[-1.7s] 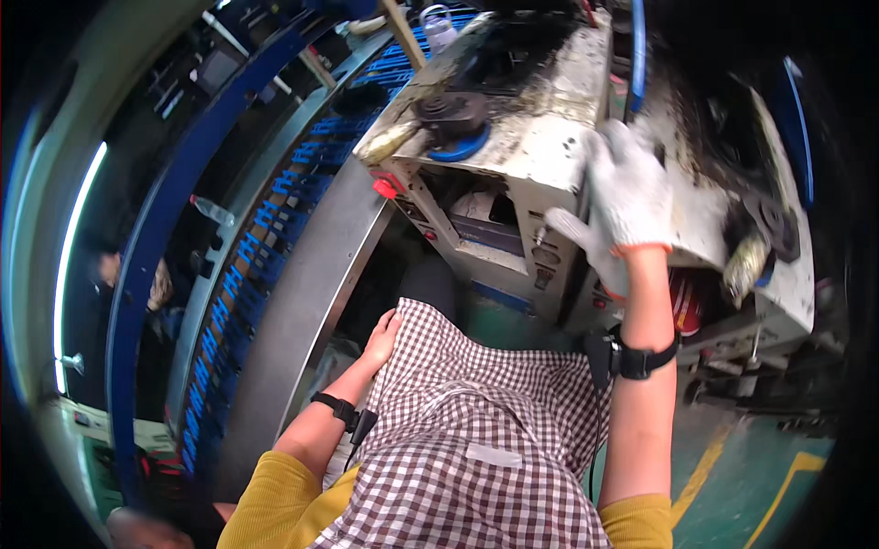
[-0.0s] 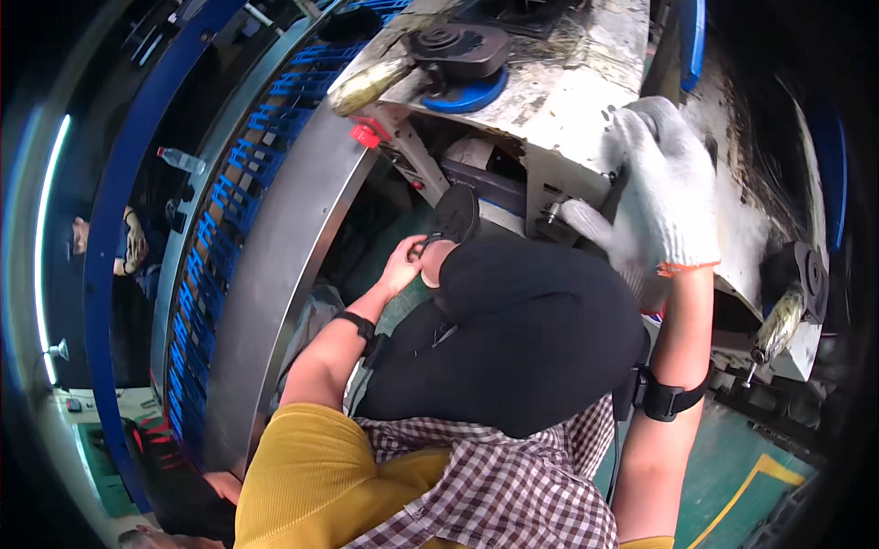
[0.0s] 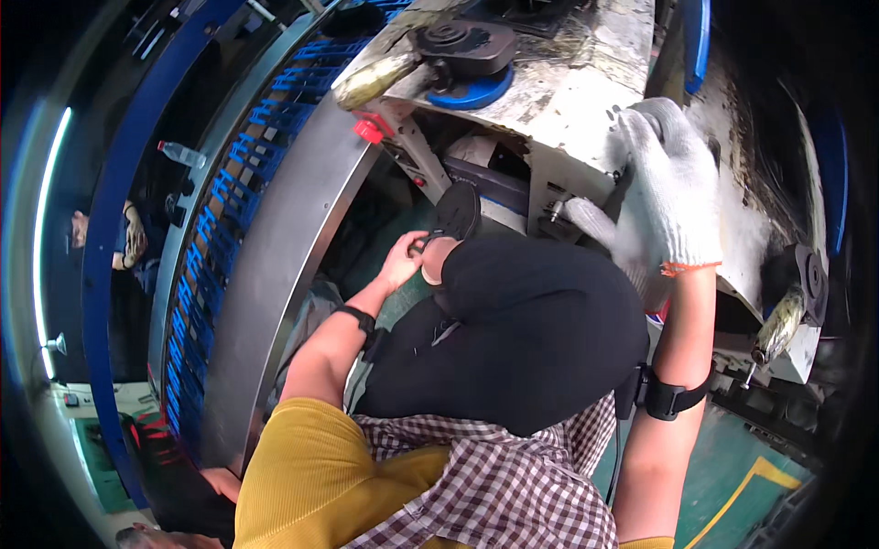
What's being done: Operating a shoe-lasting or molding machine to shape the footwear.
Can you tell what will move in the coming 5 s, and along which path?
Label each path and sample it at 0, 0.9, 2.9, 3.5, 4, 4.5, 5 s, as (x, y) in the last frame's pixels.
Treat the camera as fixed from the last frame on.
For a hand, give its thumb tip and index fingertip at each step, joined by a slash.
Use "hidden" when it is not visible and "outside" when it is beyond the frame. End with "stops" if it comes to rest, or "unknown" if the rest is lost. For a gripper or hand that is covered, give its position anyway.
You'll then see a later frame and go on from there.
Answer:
left hand: (416, 255)/(424, 234) (430, 255)/(445, 267) (455, 245)/(454, 229) (521, 318)/(531, 308) (525, 303)/(529, 297) (529, 332)/(532, 331) (509, 322)/(502, 319)
right hand: (633, 118)/(634, 116) (625, 124)/(631, 121) (640, 122)/(650, 125) (650, 123)/(662, 118) (638, 114)/(633, 123) (646, 127)/(653, 120) (674, 136)/(677, 132)

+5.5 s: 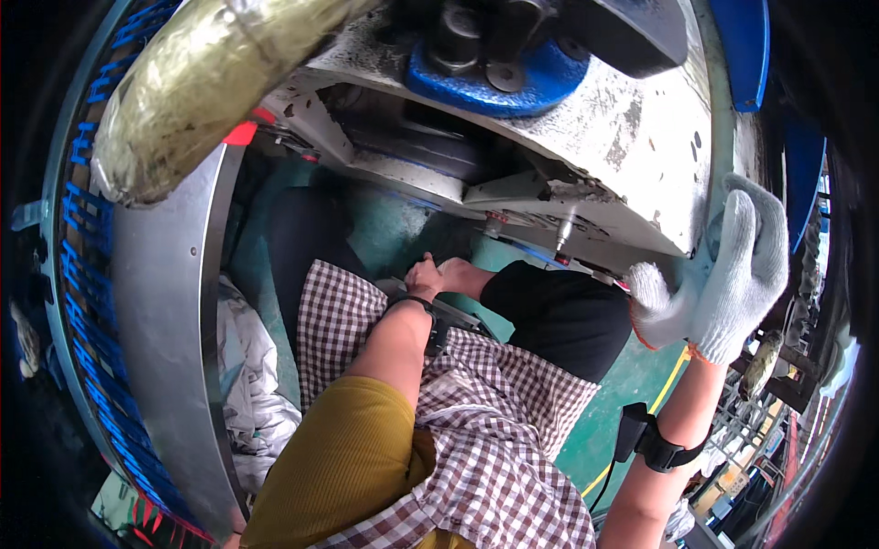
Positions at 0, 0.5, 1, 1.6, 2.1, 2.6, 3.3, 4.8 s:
left hand: (433, 273)/(426, 262) (425, 280)/(420, 275) (437, 288)/(434, 284) (438, 304)/(436, 301) (418, 314)/(413, 307) (416, 277)/(410, 270) (420, 267)/(415, 271) (479, 271)/(469, 269)
right hand: (740, 214)/(735, 198) (740, 202)/(736, 188) (740, 204)/(735, 187) (745, 219)/(739, 201) (720, 205)/(715, 193) (694, 161)/(692, 155) (723, 201)/(718, 194) (716, 182)/(711, 175)

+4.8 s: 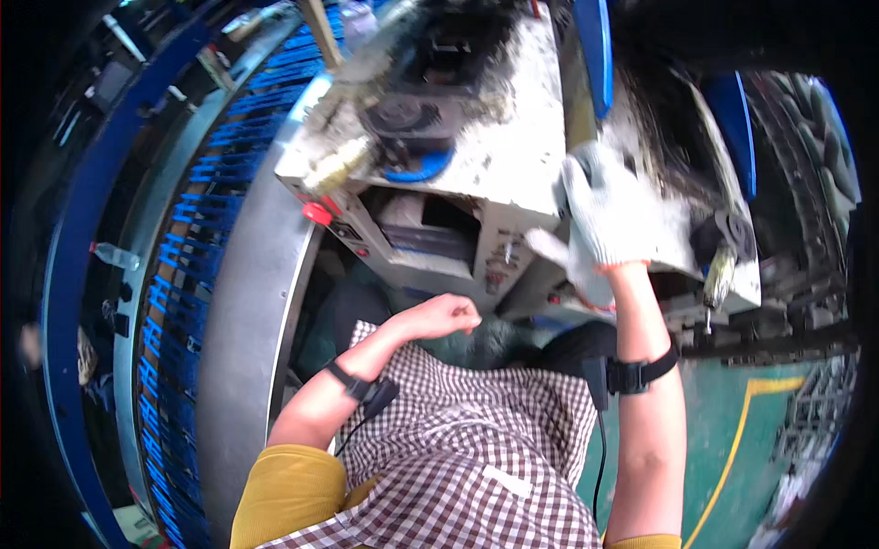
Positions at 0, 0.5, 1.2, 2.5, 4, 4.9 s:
left hand: (474, 320)/(470, 324) (263, 165)/(266, 160) (314, 113)/(305, 118) (313, 120)/(301, 119) stops
right hand: (570, 166)/(577, 165) (573, 166)/(580, 170) (584, 163)/(586, 161) (571, 148)/(571, 143) stops

